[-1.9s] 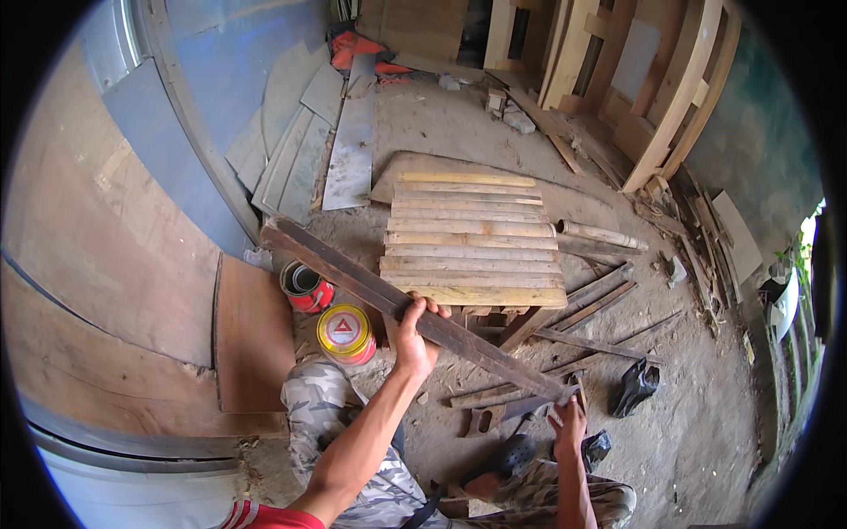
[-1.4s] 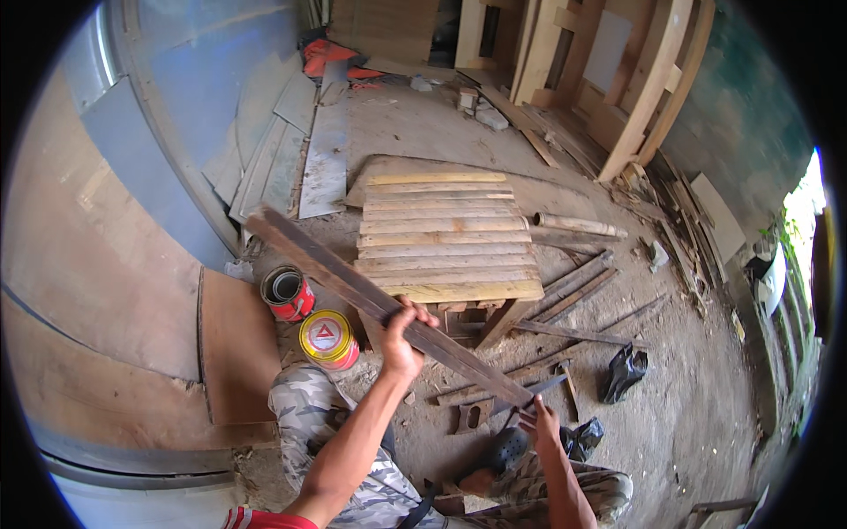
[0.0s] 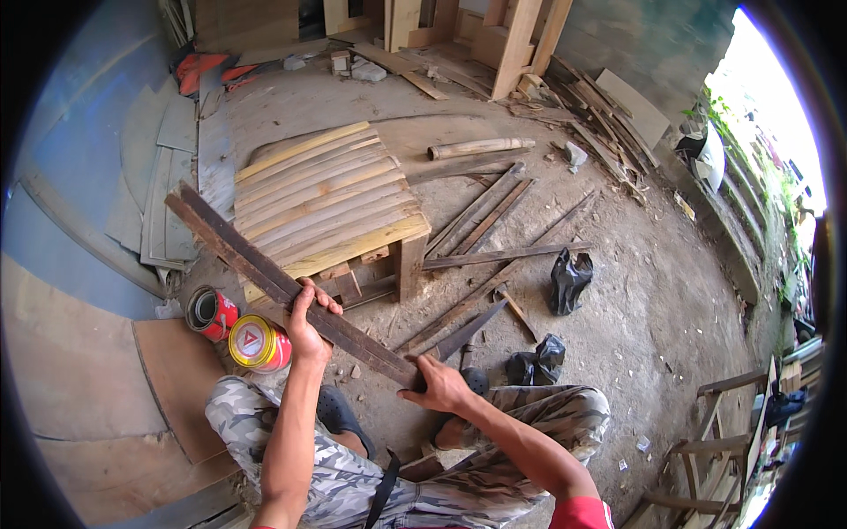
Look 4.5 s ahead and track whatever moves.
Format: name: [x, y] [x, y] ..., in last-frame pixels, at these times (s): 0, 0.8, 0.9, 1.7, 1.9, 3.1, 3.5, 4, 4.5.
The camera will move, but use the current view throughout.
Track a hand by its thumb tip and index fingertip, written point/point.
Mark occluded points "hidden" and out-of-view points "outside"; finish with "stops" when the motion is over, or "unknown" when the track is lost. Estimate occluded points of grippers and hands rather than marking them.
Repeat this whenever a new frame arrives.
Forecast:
dark wooden stick: [291, 303] [405, 266] [419, 266] [522, 366] [523, 368] [523, 359] [517, 359] [532, 356] [532, 356]
dark wooden stick: [299, 294] [418, 264] [432, 264] [529, 372] [531, 373] [527, 364] [522, 363] [538, 361] [538, 361]
black plastic bag: [539, 362] [539, 362] [539, 362] [539, 362] [539, 362] [539, 362] [539, 362] [535, 355] [563, 374]
left hand: [306, 287]/[309, 283] [417, 222]/[421, 225] [427, 235]/[431, 233] [441, 311]/[447, 320] [458, 329]/[461, 340] [426, 396]/[415, 402] [427, 399]/[416, 403] [429, 405]/[417, 408] [440, 405]/[429, 407]
right hand: [401, 395]/[412, 358] [410, 365]/[422, 344] [416, 358]/[429, 339] [512, 368]/[517, 375] [513, 373]/[518, 378] [489, 378]/[508, 385] [498, 379]/[510, 393] [534, 381]/[536, 375] [571, 392]/[576, 389]

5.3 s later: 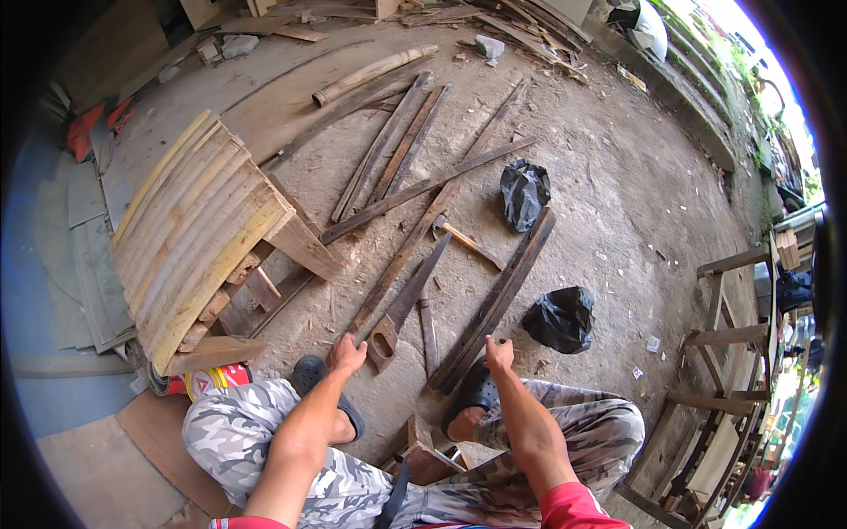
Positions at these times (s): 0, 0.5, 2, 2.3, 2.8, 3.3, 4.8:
long brown wooden stick: [421, 186] [443, 179] [504, 247] [492, 262] [563, 261] [532, 314] [518, 315]
left hand: [366, 344]/[354, 339] [373, 232]/[371, 204] [467, 260]/[483, 286] [469, 278]/[477, 301] [496, 365]/[484, 344] [458, 401]/[453, 410] [410, 398]/[402, 396]
right hand: [485, 336]/[501, 341] [464, 347]/[495, 344] [500, 315]/[492, 314] [478, 322]/[475, 325] [487, 316]/[508, 312] [490, 341]/[505, 342] [467, 352]/[494, 352]

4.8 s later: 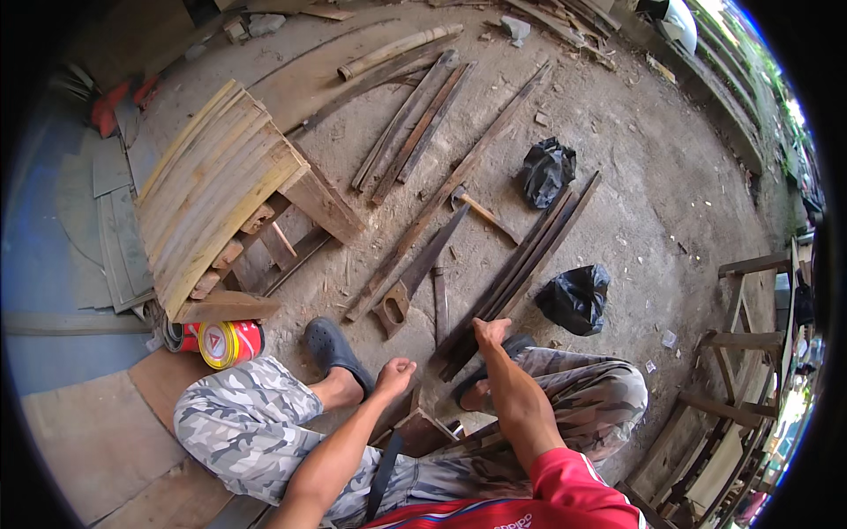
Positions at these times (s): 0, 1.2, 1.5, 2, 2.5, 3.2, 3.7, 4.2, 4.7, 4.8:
dark wooden stick: [515, 278] [508, 275] [514, 282] [466, 239] [215, 190] [341, 152] [416, 301] [296, 298] [214, 289] [182, 290]
long brown wooden stick: [527, 282] [545, 250] [542, 256] [512, 205] [373, 108] [434, 141] [478, 258] [419, 246] [319, 246] [279, 249]
left hand: [416, 363]/[408, 361] [447, 306]/[455, 318] [421, 323]/[421, 335] [446, 284]/[449, 283] [360, 325]/[340, 292] [316, 294]/[292, 272] [351, 293]/[342, 264] [262, 233]/[222, 199] [131, 271]/[167, 205] [120, 281]/[151, 210]
right hand: [475, 319]/[503, 320] [511, 260]/[511, 267] [508, 285]/[527, 294] [464, 266]/[472, 268] [325, 258]/[332, 243] [389, 262]/[359, 209] [441, 271]/[439, 249] [420, 255]/[437, 233] [340, 255]/[343, 226] [319, 262]/[325, 231]

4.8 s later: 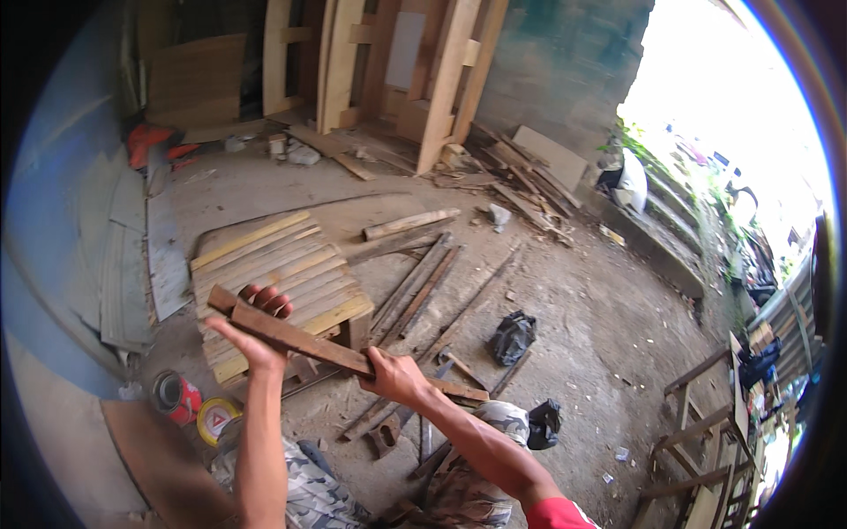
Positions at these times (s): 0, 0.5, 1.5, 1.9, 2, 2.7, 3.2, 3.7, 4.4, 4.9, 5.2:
dark wooden stick: [337, 356] [309, 349] [301, 348] [298, 351] [296, 348] [316, 362] [314, 363] [311, 362] [312, 360] [300, 356] [300, 358]
long brown wooden stick: [351, 361] [315, 343] [309, 342] [305, 343] [305, 340] [326, 352] [324, 353] [321, 352] [322, 351] [309, 349] [308, 358]
left hand: [203, 324]/[253, 288] [261, 303]/[264, 302] [271, 300]/[270, 305] [275, 302]/[267, 305] [277, 304]/[270, 307] [312, 335]/[298, 324] [309, 337]/[299, 329] [305, 333]/[293, 326] [299, 331]/[297, 331] [272, 308]/[269, 316] [260, 306]/[254, 313]
right hand: [365, 380]/[373, 360] [350, 386]/[356, 356] [360, 380]/[366, 365] [359, 380]/[363, 360] [362, 382]/[365, 361] [383, 400]/[387, 368] [381, 400]/[386, 369] [378, 399]/[384, 370] [378, 401]/[385, 369] [369, 404]/[377, 364] [373, 404]/[380, 372]

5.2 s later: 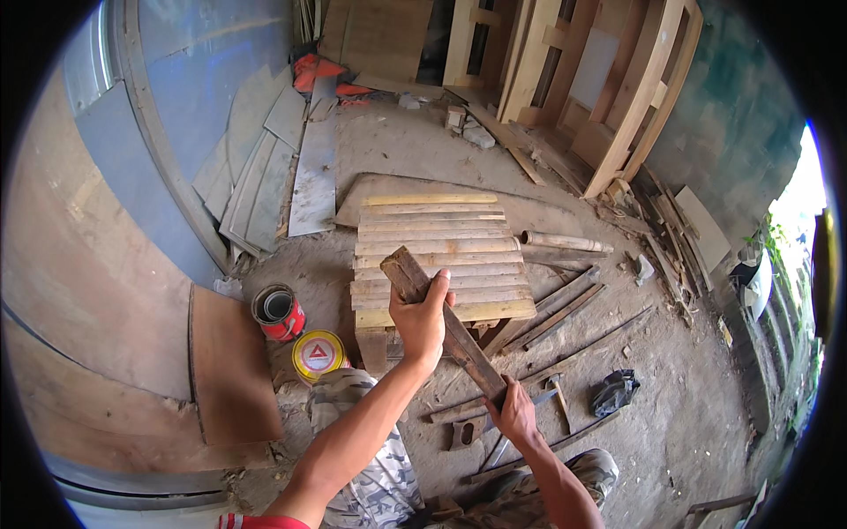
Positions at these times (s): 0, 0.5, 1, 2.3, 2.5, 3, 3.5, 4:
dark wooden stick: [449, 335] [443, 323] [450, 339] [466, 341] [454, 324] [449, 320] [438, 317] [447, 337]
long brown wooden stick: [457, 337] [444, 337] [461, 354] [480, 361] [470, 348] [466, 342] [449, 338] [452, 352]
left hand: [444, 272]/[434, 277] [406, 255]/[411, 262] [347, 249]/[388, 265] [349, 294]/[417, 285] [407, 315]/[464, 315] [400, 276]/[431, 297] [437, 309]/[465, 328] [305, 264]/[355, 236]
right hand: [484, 402]/[506, 375] [484, 399]/[503, 371] [490, 399]/[510, 363] [507, 392]/[535, 373] [499, 384]/[528, 366] [494, 380]/[529, 345] [482, 387]/[508, 352] [519, 416]/[540, 394]

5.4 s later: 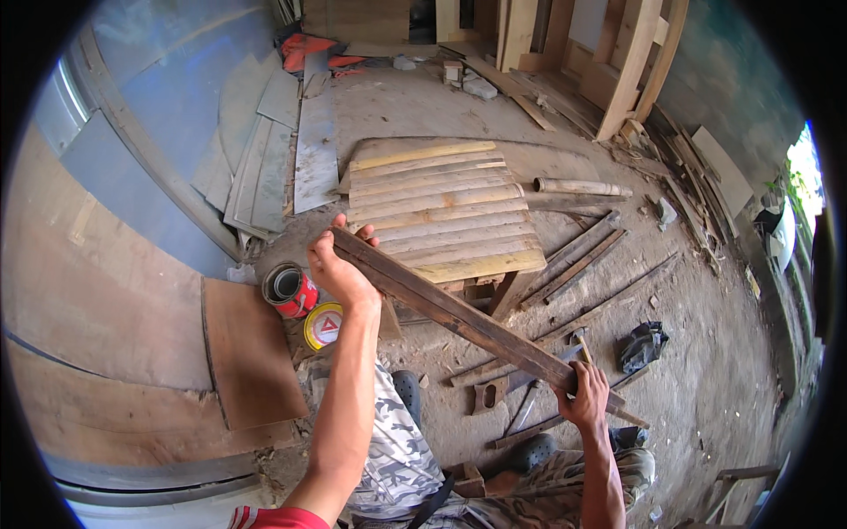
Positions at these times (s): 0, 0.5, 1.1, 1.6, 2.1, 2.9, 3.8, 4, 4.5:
dark wooden stick: [466, 313] [470, 318] [473, 330] [470, 334] [475, 339] [481, 337] [486, 341] [481, 344] [478, 344]
long brown wooden stick: [472, 332] [479, 337] [485, 351] [485, 358] [489, 362] [493, 357] [499, 364] [495, 366] [491, 366]
left hand: [323, 232]/[327, 230] [317, 231]/[332, 222] [305, 230]/[315, 226] [303, 231]/[308, 229] [303, 231]/[310, 229] [319, 234]/[320, 236] stops
right hand: [558, 388]/[573, 362] [553, 388]/[572, 362] [530, 394]/[558, 353] [534, 397]/[532, 360] [531, 400]/[535, 361] [551, 395]/[548, 363] [532, 402]/[562, 357] [525, 405]/[549, 359] [540, 396]/[531, 363]

